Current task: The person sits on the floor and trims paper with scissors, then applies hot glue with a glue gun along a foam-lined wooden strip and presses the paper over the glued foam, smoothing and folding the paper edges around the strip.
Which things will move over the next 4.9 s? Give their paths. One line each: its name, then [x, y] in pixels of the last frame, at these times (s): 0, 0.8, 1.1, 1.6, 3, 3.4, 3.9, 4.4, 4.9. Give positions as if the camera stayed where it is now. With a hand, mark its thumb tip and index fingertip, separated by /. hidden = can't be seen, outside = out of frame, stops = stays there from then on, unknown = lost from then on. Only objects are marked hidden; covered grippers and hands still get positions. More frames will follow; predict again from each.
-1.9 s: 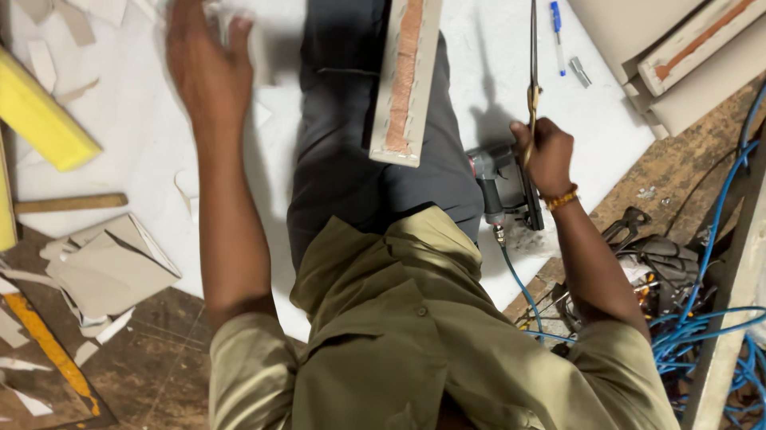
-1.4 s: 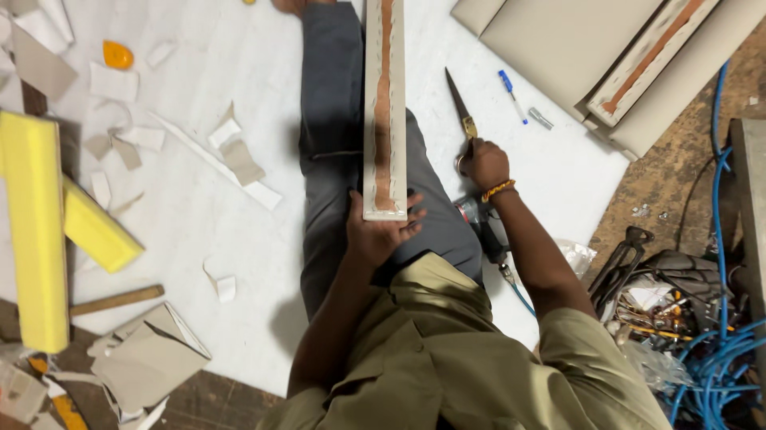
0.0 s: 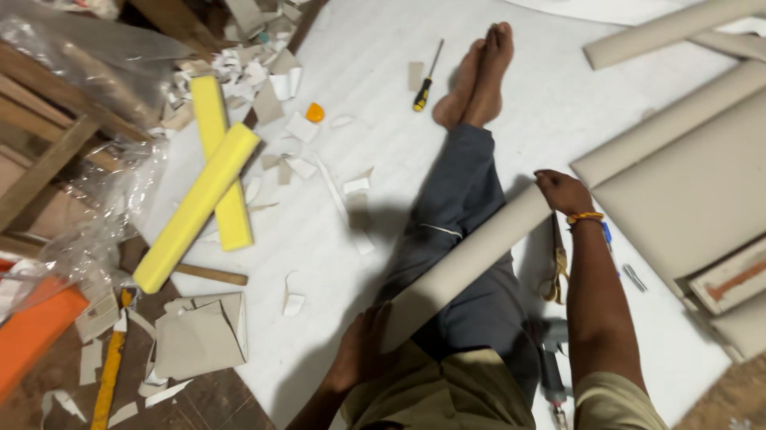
beige upholstered wooden strip: [467, 262] [451, 267] [406, 226] [486, 189] outside outside outside stops
left hand: [398, 348]/[386, 300] [307, 286]/[315, 291] [249, 182]/[254, 173] [431, 141]/[444, 122] [433, 228]/[437, 217] [433, 228]/[437, 218] [456, 254]/[473, 251] [442, 255]/[470, 253] [474, 293]/[479, 242]
right hand: [533, 172]/[532, 171] [571, 212]/[566, 222] [555, 277]/[550, 267] [513, 333]/[519, 320] [727, 255]/outside [718, 254]/outside [483, 251]/[491, 238] [420, 294]/[426, 255] [496, 263]/[482, 234]

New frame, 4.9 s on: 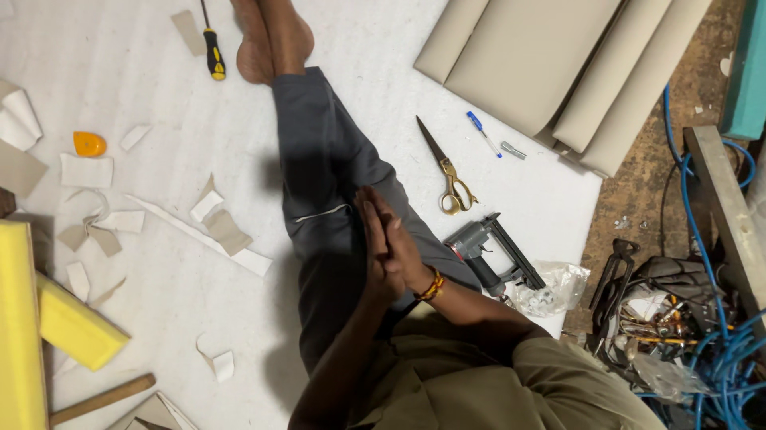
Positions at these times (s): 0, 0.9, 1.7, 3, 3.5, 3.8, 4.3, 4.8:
beige upholstered wooden strip: [616, 57] [616, 57] [616, 57] [616, 78] [629, 91] [639, 85] [624, 70] [402, 92]
left hand: [387, 265]/[367, 204] [271, 197]/[327, 140] [291, 217]/[337, 143] [292, 254]/[304, 243] [297, 250]/[308, 242] [299, 249]/[309, 240] [310, 243]/[315, 232] [353, 146]/[324, 101]
right hand: [392, 220]/[366, 193] [361, 296]/[349, 274] [351, 299]/[355, 241] [544, 118]/[605, 93] [634, 114]/[615, 116] [633, 117]/[616, 114] [559, 141]/[580, 122] [380, 259]/[390, 209]

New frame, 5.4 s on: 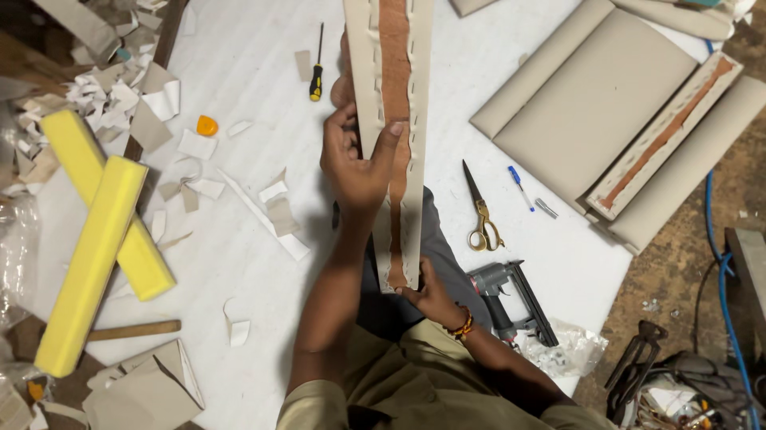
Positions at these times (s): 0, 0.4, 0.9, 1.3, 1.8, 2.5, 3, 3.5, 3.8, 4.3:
beige upholstered wooden strip: [393, 131] [400, 155] [408, 171] [403, 181] [393, 189] [385, 210] [377, 210] [383, 210] [374, 212] [352, 227]
left hand: [397, 127]/[360, 105] [386, 161]/[372, 142] [395, 161]/[382, 161] [382, 171]/[378, 171] [374, 175]/[364, 157] [369, 189]/[363, 184] [367, 171]/[356, 171] [370, 184]/[361, 184] [359, 189]/[343, 187] [344, 200]/[338, 198]
right hand: [394, 287]/[402, 253] [417, 241]/[424, 206] [414, 204]/[424, 158] [414, 215]/[416, 171] [398, 226]/[413, 176] [396, 232]/[411, 180] [386, 228]/[400, 178] [400, 230]/[413, 184] [396, 235]/[405, 187] [380, 240]/[389, 190]

